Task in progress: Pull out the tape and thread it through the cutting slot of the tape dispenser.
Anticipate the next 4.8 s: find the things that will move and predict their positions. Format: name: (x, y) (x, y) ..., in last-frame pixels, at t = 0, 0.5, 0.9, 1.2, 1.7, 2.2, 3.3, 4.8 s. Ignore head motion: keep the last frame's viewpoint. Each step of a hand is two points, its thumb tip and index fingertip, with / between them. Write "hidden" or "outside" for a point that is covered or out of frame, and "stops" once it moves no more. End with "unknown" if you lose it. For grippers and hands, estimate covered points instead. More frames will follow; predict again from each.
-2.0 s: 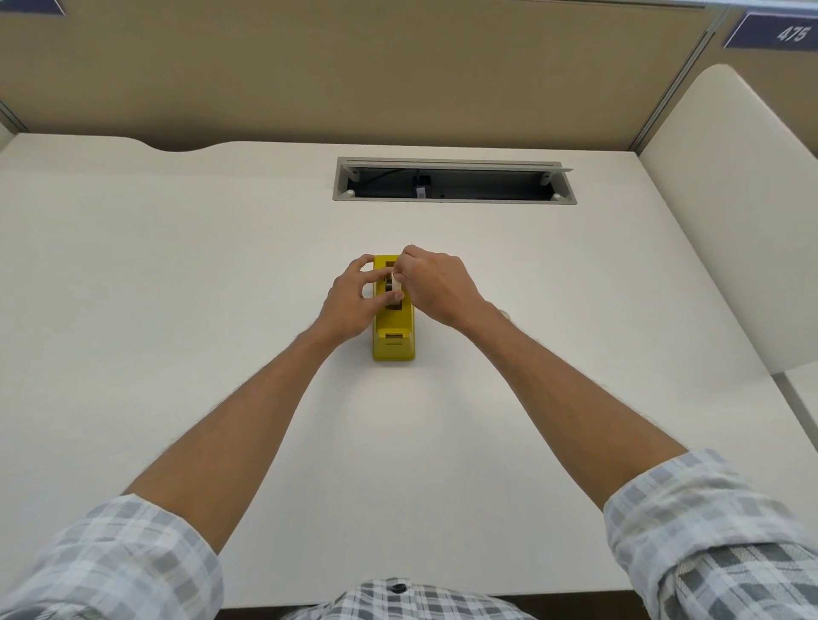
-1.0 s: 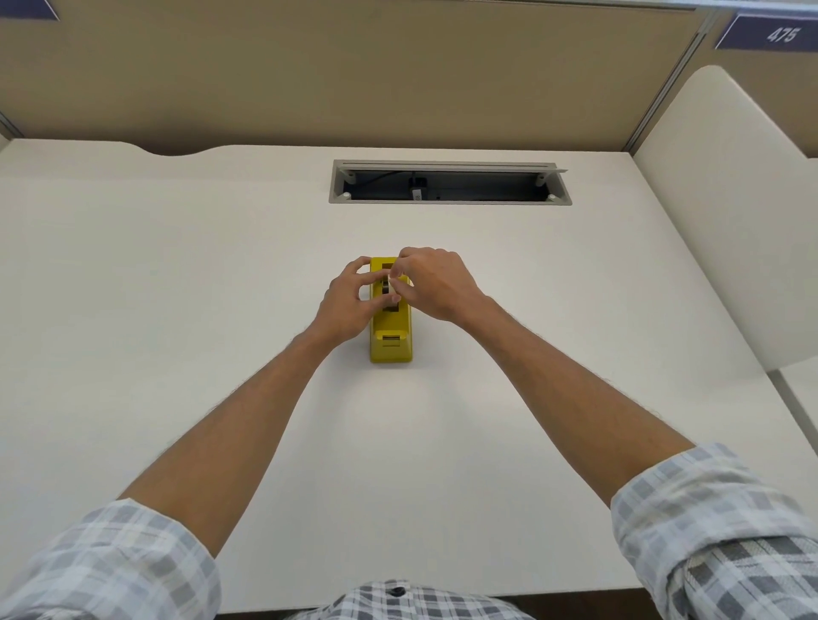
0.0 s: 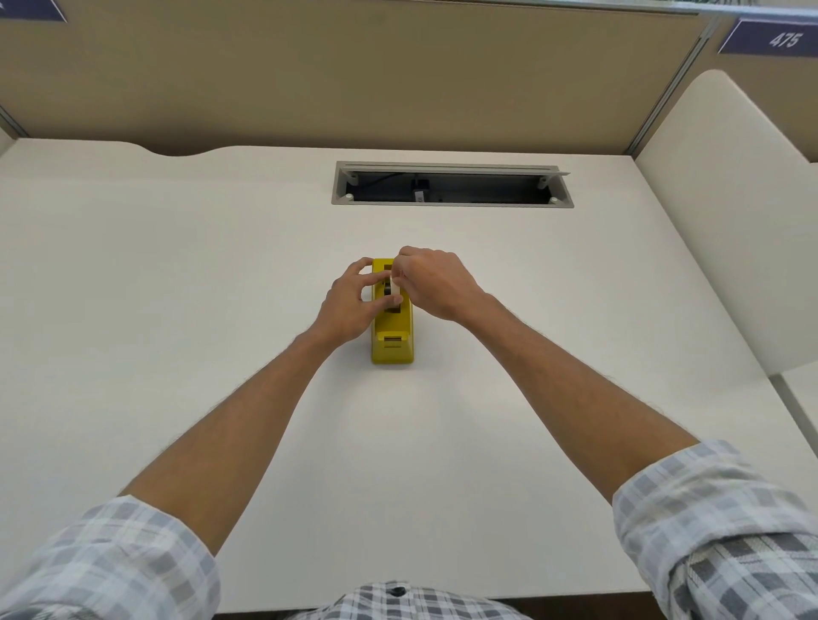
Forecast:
left hand: (399, 294)/(389, 271) (402, 298)/(390, 266) (385, 311)/(389, 268) (381, 312)/(387, 268) (383, 312)/(390, 270) (384, 309)/(393, 268) (393, 307)/(392, 268) (395, 322)/(375, 265)
right hand: (394, 273)/(396, 274) (394, 274)/(397, 271) (397, 275)/(399, 278) (396, 275)/(398, 276) (397, 280)/(399, 278) (405, 287)/(401, 283) (405, 296)/(405, 297) (410, 342)/(409, 345)

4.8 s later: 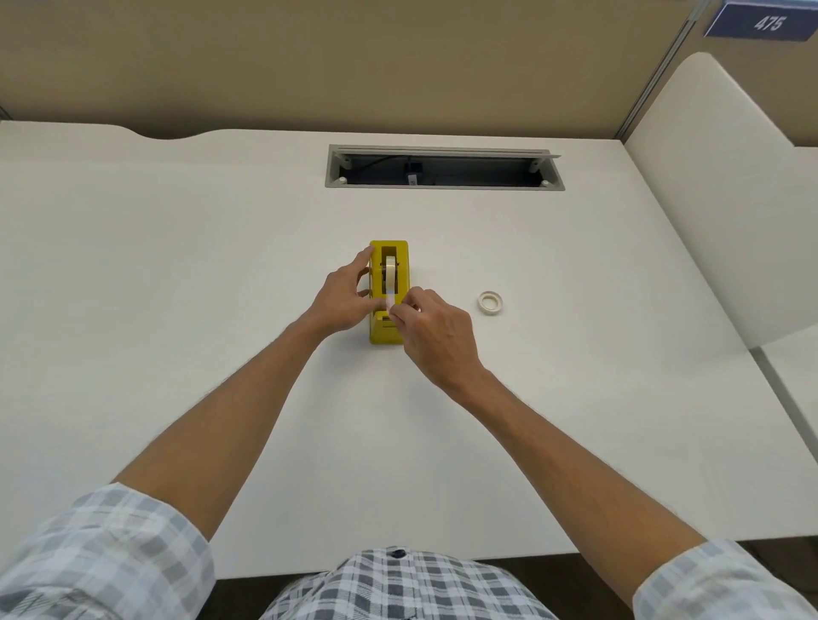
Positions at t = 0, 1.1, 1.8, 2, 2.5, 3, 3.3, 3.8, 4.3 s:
left hand: (391, 300)/(370, 245) (384, 332)/(383, 312) (382, 330)/(382, 311) (382, 330)/(383, 309) (383, 329)/(382, 308) (384, 327)/(384, 309) (385, 330)/(384, 309) stops
right hand: (407, 318)/(405, 321) (406, 333)/(405, 337) (405, 337)/(407, 341) (406, 336)/(409, 342) (404, 338)/(408, 344) (404, 332)/(408, 342) (402, 332)/(409, 340) (404, 337)/(404, 335) (404, 343)/(407, 342)

